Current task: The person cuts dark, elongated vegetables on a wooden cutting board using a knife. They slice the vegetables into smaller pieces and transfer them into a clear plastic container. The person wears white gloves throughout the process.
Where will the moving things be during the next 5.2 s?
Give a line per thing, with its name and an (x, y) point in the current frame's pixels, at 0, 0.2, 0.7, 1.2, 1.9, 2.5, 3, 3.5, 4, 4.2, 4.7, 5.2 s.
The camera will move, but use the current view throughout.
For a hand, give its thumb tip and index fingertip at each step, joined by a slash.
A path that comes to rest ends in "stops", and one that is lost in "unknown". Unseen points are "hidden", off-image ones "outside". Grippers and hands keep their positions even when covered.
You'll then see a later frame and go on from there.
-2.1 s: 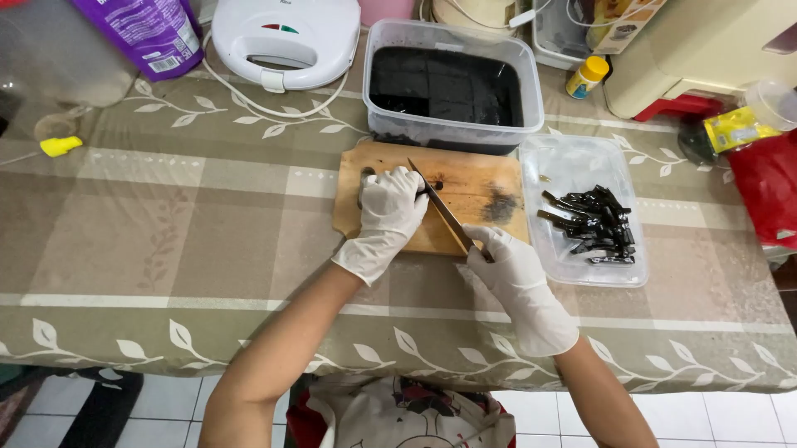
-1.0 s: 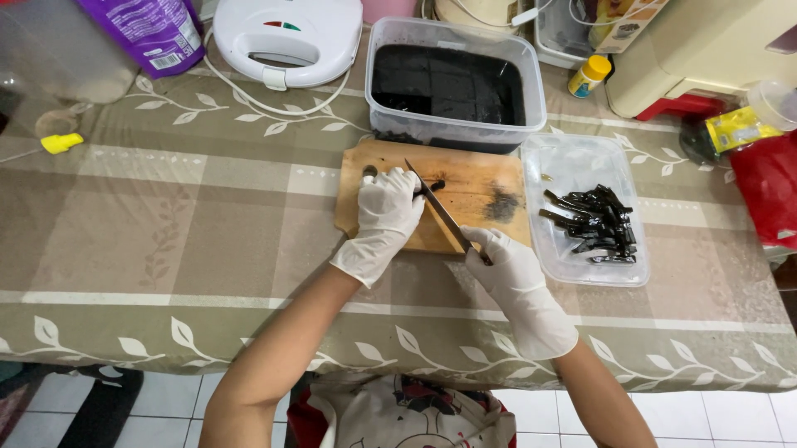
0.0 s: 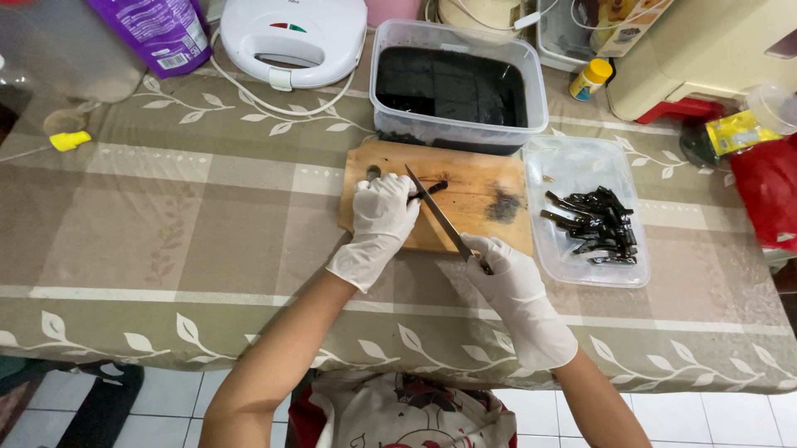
steel kitchen knife: (450, 228) (445, 224) (452, 231) (445, 233) (446, 234) (425, 228) (416, 230) (425, 232) stops
dark glossy vegetable strip: (428, 192) (429, 191) (429, 190) (429, 190) (429, 191) (429, 191) (428, 191) (430, 192) (427, 191) (427, 192) (427, 189) (496, 171)
left hand: (416, 201)/(408, 192) (416, 200)/(409, 192) (413, 202)/(407, 193) (412, 202)/(402, 194) (412, 203)/(405, 195) (413, 199)/(411, 179) (414, 207)/(413, 193) (420, 200)/(419, 188) (426, 201)/(420, 186) (428, 201)/(423, 185) (427, 198)/(421, 183) (496, 184)/(490, 166)
right hand: (469, 262)/(464, 243) (464, 260)/(458, 240) (470, 266)/(466, 246) (462, 268)/(457, 247) (465, 269)/(461, 246) (449, 245)/(429, 228) (442, 271)/(419, 230) (449, 199)/(439, 174) (431, 199)/(423, 181) (429, 200)/(425, 179) (426, 200)/(430, 178) (489, 188)/(492, 163)

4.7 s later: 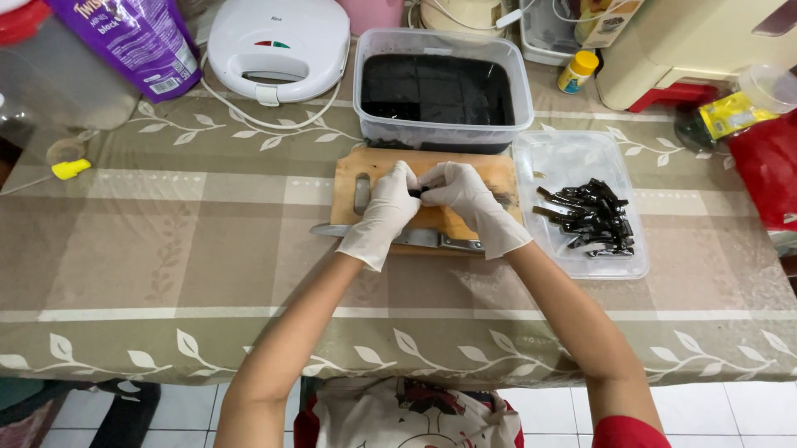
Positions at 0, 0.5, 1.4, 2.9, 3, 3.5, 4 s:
dark glossy vegetable strip: (417, 192) (485, 169) (491, 177) stops
left hand: (418, 200)/(412, 186) (486, 182)/(480, 165) (476, 186)/(479, 161) (622, 202)/(617, 196) (606, 196)/(606, 188) (609, 198)/(617, 187) (609, 193)/(615, 193)
right hand: (415, 202)/(418, 180) (477, 187)/(478, 161) (502, 179)/(501, 162) (646, 160)/(649, 146) (632, 179)/(637, 165) (609, 209)/(619, 200) (605, 212)/(613, 205)

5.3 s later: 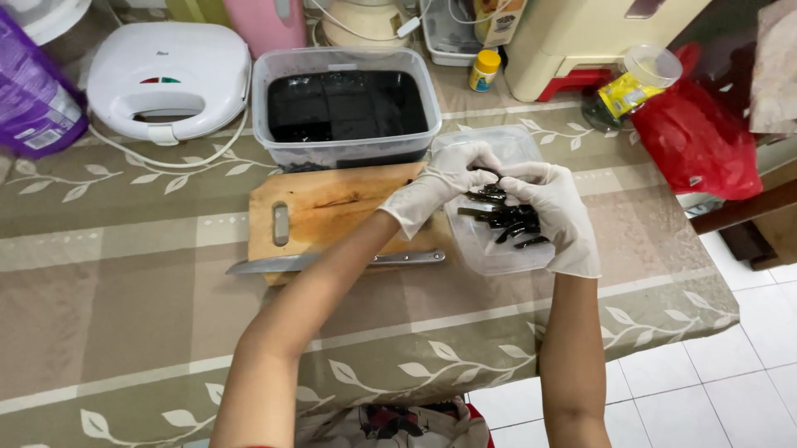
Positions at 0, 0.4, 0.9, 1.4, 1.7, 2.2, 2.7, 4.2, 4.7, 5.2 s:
steel kitchen knife: (341, 261) (341, 261) (341, 261) (341, 261) (341, 261) (341, 260) (375, 233) (380, 237) stops
dark glossy vegetable strip: (491, 173) (372, 204) (341, 215) (343, 217) (340, 216) (326, 219) (326, 219) (356, 206) stops
left hand: (500, 178)/(504, 162) (375, 212)/(370, 196) (344, 227)/(335, 216) (339, 232)/(331, 219) (328, 232)/(319, 221) (306, 201)/(299, 187) (290, 184)/(280, 176) (364, 210)/(352, 203) (359, 211)/(348, 206) (358, 213)/(346, 206)
right hand: (496, 183)/(499, 171) (377, 218)/(374, 201) (355, 215)/(346, 206) (369, 207)/(358, 201) (375, 226)/(363, 220) (387, 276)/(365, 248) (415, 263)/(409, 251) (411, 269)/(397, 234) (420, 279)/(406, 243) (416, 280)/(403, 243)

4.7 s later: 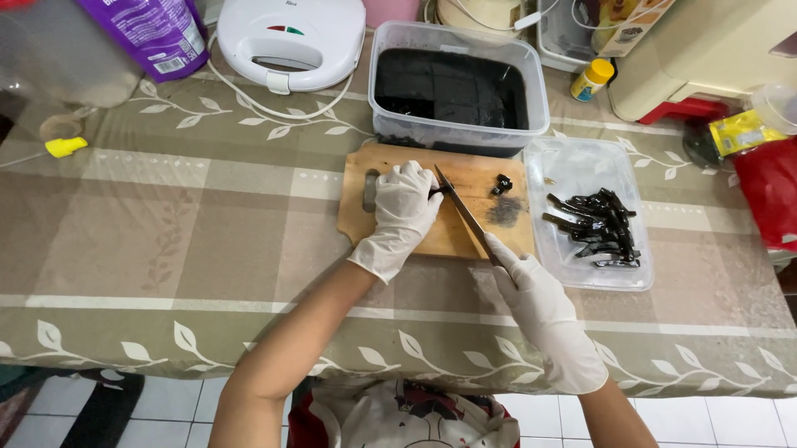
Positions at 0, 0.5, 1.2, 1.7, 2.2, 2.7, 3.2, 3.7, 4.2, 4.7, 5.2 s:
steel kitchen knife: (476, 230) (473, 229) (463, 224) (472, 234) (464, 230) (459, 226) (468, 235) (458, 236) (455, 235) (455, 237) (448, 233)
left hand: (438, 196)/(430, 188) (436, 197)/(429, 187) (436, 196)/(429, 188) (434, 198)/(425, 190) (432, 200)/(422, 191) (430, 200)/(421, 192) (424, 202)/(415, 193) (423, 202)/(415, 194) (417, 207)/(409, 199) stops
right hand: (495, 274)/(488, 236) (493, 274)/(486, 235) (480, 266)/(474, 228) (489, 278)/(484, 242) (483, 278)/(477, 240) (473, 269)/(467, 229) (487, 281)/(481, 245) (475, 282)/(471, 245) (473, 281)/(467, 243) (475, 286)/(469, 247) (467, 279)/(460, 240)

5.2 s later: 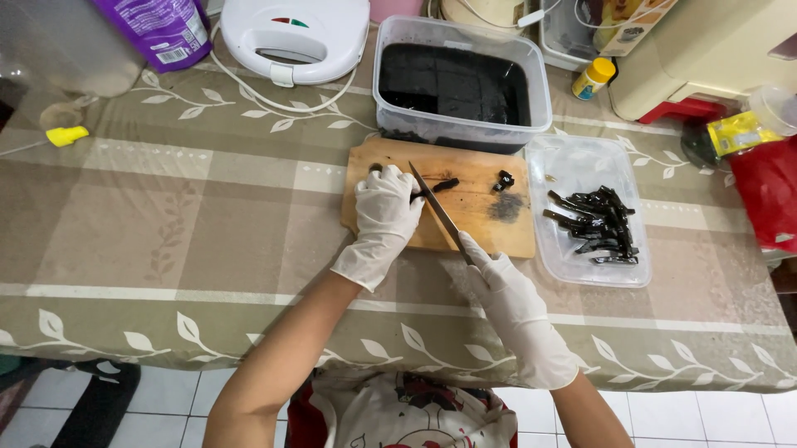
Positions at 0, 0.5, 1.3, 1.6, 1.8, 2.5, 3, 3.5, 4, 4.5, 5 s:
steel kitchen knife: (451, 228) (459, 234) (443, 228) (452, 235) (451, 234) (437, 229) (453, 234) (430, 228) (422, 222) (429, 223) (429, 223)
left hand: (420, 200)/(412, 193) (414, 203)/(407, 194) (413, 202)/(404, 196) (414, 202)/(405, 195) (413, 205)/(403, 196) (411, 202)/(400, 196) (413, 190)/(402, 183) (411, 199)/(408, 176) (414, 205)/(413, 188) (422, 199)/(421, 185) (433, 202)/(428, 184)
right hand: (470, 273)/(463, 235) (478, 279)/(472, 243) (462, 271)/(456, 232) (472, 281)/(467, 243) (470, 280)/(466, 244) (456, 273)/(452, 234) (474, 281)/(471, 247) (442, 244)/(462, 234) (459, 264)/(433, 229) (462, 197)/(452, 184) (447, 196)/(440, 176)

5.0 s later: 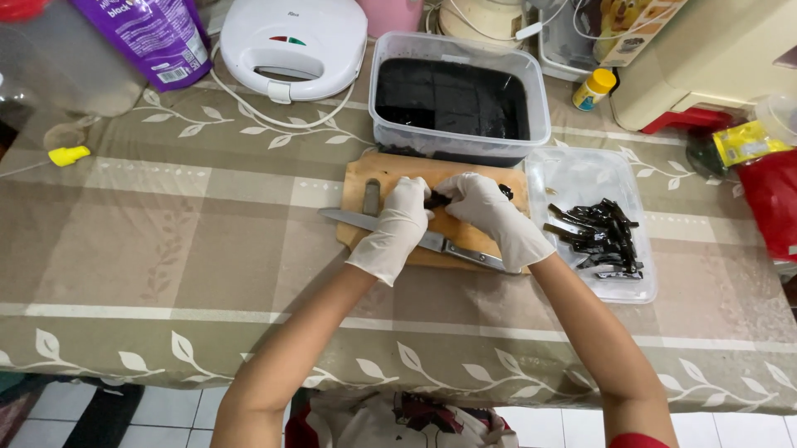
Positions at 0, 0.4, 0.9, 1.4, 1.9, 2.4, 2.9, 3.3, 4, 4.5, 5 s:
dark glossy vegetable strip: (437, 199) (433, 199) (437, 198) (503, 182) (502, 191) stops
left hand: (431, 216)/(426, 197) (431, 215)/(424, 193) (446, 210)/(436, 192) (502, 196)/(504, 177) (503, 180)/(499, 178) (442, 213)/(449, 192) (435, 218)/(447, 214) (448, 212)/(456, 210) (525, 202)/(526, 192) (604, 240)/(593, 230) (592, 225)/(588, 219)
right hand: (444, 211)/(437, 190) (435, 214)/(432, 194) (435, 215)/(437, 194) (499, 197)/(495, 178) (504, 194)/(502, 183) (538, 204)/(541, 197) (623, 204)/(629, 196) (628, 210)/(632, 200) (616, 233)/(616, 220) (599, 246)/(605, 227) (596, 240)/(604, 221)

